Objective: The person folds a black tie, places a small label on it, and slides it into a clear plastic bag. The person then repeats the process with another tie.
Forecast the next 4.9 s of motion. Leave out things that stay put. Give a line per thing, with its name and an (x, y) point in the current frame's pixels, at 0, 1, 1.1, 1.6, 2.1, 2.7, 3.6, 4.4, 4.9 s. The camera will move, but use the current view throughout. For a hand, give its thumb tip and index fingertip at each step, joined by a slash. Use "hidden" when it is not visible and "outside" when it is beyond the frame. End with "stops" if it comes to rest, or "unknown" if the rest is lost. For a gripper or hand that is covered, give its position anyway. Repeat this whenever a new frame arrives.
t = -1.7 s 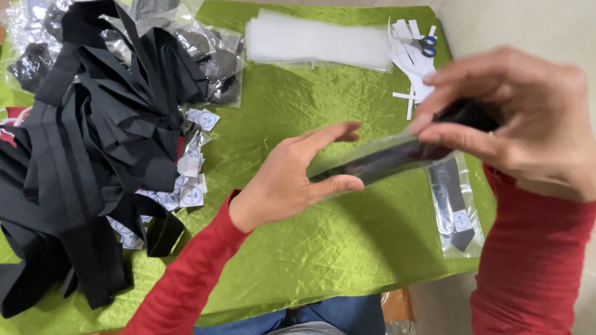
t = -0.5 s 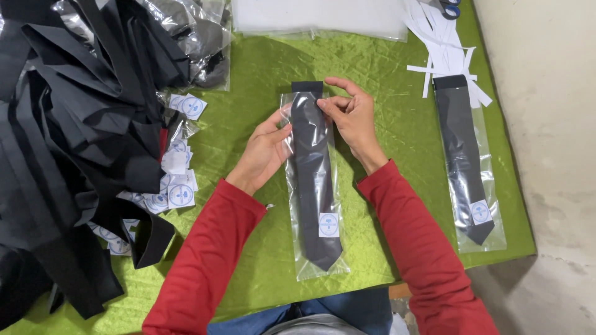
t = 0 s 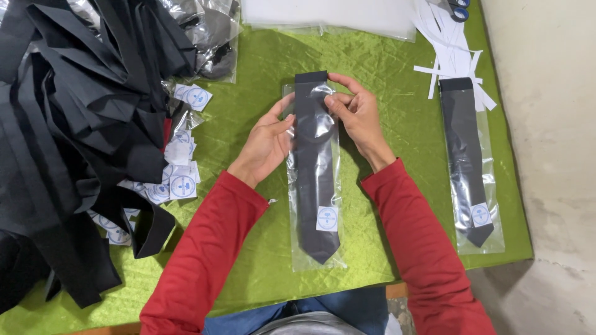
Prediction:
black tie in clear plastic bag with label: (315, 169) (309, 162) (309, 163) (303, 164) (296, 169) (299, 162) (299, 166) (327, 180) (398, 156)
left hand: (296, 117)/(298, 90) (282, 112)/(282, 86) (282, 113)/(282, 86) (269, 103)/(277, 87) (275, 103)/(292, 96) (274, 103)/(256, 71) (268, 100)/(260, 75) (274, 125)/(261, 72) (347, 207)/(354, 188)
right hand: (325, 98)/(330, 75) (320, 230)/(341, 176) (320, 236)/(344, 181) (333, 233)/(359, 200) (324, 246)/(319, 241) (329, 266)/(327, 260) (332, 275)/(335, 271) (383, 240)/(389, 224) (492, 93)/(520, 28)

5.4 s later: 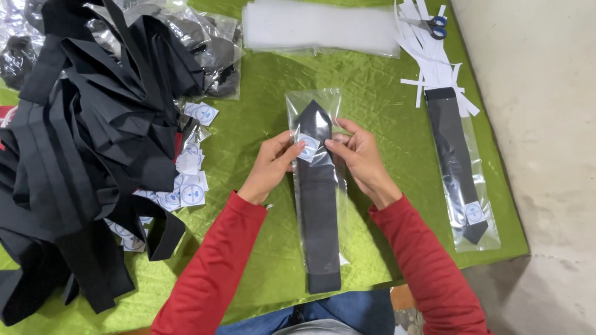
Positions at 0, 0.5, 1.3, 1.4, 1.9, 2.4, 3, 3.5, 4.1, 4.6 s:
black tie in clear plastic bag with label: (317, 194) (310, 183) (375, 151) (410, 133) (433, 162) (347, 189) (402, 196) (563, 188) (458, 169) (449, 171)
left hand: (308, 143)/(312, 137) (300, 148)/(288, 123) (306, 142)/(297, 118) (308, 143)/(300, 120) (394, 236)/(389, 202) (345, 232)/(340, 212) (320, 249)/(343, 239) (249, 264)/(237, 242) (239, 263)/(232, 249) (237, 265)/(232, 249)
right hand: (327, 142)/(330, 119) (324, 149)/(327, 130) (375, 141)/(386, 110) (407, 133)/(422, 101) (443, 151)/(465, 113) (360, 204)/(369, 168) (350, 234)/(333, 227) outside (469, 115)/(468, 112) (460, 133)/(476, 111)

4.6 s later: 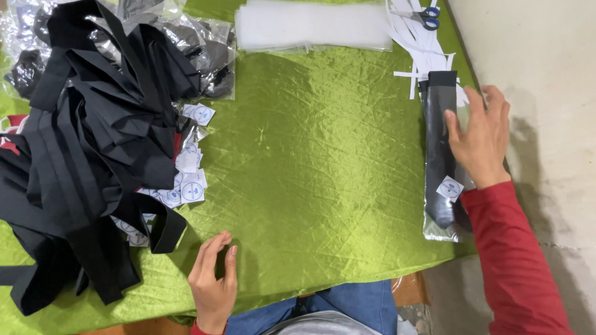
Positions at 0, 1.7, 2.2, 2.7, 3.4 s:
black tie in clear plastic bag with label: (441, 154) (433, 139) stops
black tie: hidden hidden (80, 149) (223, 202) (222, 205)
right hand: (451, 115)/(466, 91) (295, 217)/(326, 137) (259, 177)/(256, 164) (375, 120)/(379, 120) (351, 86)/(369, 89)

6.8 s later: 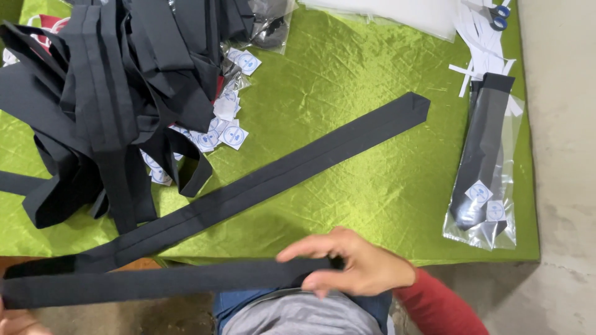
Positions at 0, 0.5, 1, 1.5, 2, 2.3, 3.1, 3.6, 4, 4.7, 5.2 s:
black tie: (219, 207) (287, 180) (282, 186) (273, 185) (279, 183) (276, 186) (282, 188) (280, 190) (285, 189) (275, 180) (265, 188)
right hand: (302, 287)/(279, 261) (420, 114)/(423, 107) (423, 97)/(429, 93) (411, 101)/(418, 99) (246, 263)/(230, 220) (349, 168)/(353, 134) (422, 111)/(424, 111) (429, 114)/(425, 114) (428, 117)/(426, 116) (442, 117)/(444, 114) (434, 122)/(432, 123)

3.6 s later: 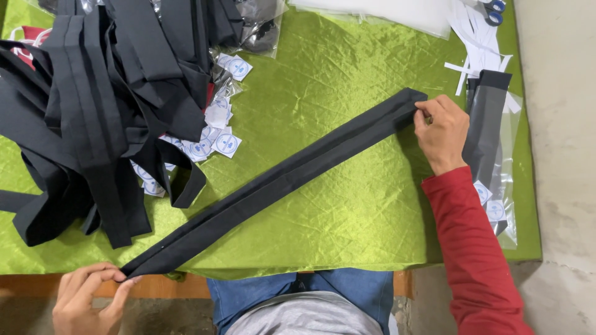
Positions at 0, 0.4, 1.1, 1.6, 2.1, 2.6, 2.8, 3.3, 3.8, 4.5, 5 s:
black tie: (272, 188) (277, 187) (265, 177) (256, 186) (247, 189) (247, 194) (245, 198) (247, 196) (242, 187) (240, 181) (235, 182)
left hand: (136, 277)/(121, 278) (152, 286)/(134, 285) (92, 269)/(113, 273) (112, 271)/(114, 248) (117, 256)/(83, 261) (100, 255)/(95, 262) (91, 258)/(105, 247) (89, 252)/(89, 287) (66, 259)/(108, 263) (100, 268)/(79, 250) (91, 258)/(66, 257)
right hand: (420, 106)/(417, 106) (420, 110)/(418, 108) (434, 109)/(436, 105) (426, 114)/(425, 115) (360, 148)/(359, 133) (359, 148)/(355, 133) (358, 147)/(355, 133) (317, 186)/(320, 156) (344, 166)/(345, 135) (403, 123)/(406, 105) (383, 118)/(385, 98)

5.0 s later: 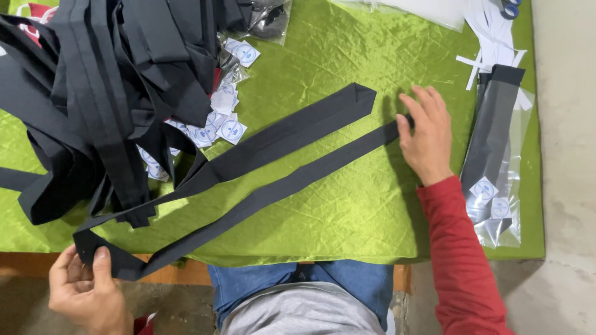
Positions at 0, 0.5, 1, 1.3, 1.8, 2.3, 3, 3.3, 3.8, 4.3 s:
black tie: (247, 177) (251, 177) (272, 182) (268, 182) (265, 183) (268, 183) (265, 181) (265, 180) (263, 185) (253, 187)
left hand: (102, 248)/(77, 246) (135, 264)/(124, 255) (123, 265)/(106, 246) (84, 279)/(112, 245) (116, 260)/(123, 257) (114, 263)/(121, 260) (108, 261)/(122, 260) (112, 262)/(124, 260) (111, 260)/(124, 259) (109, 254)/(110, 257)
right hand: (399, 117)/(403, 96) (367, 103)/(357, 78) (444, 113)/(430, 97) (442, 116)/(423, 96) (403, 106)/(422, 84) (348, 171)/(356, 135) (346, 151)/(353, 116) (388, 121)/(399, 92) (294, 213)/(286, 174) (401, 108)/(402, 79)

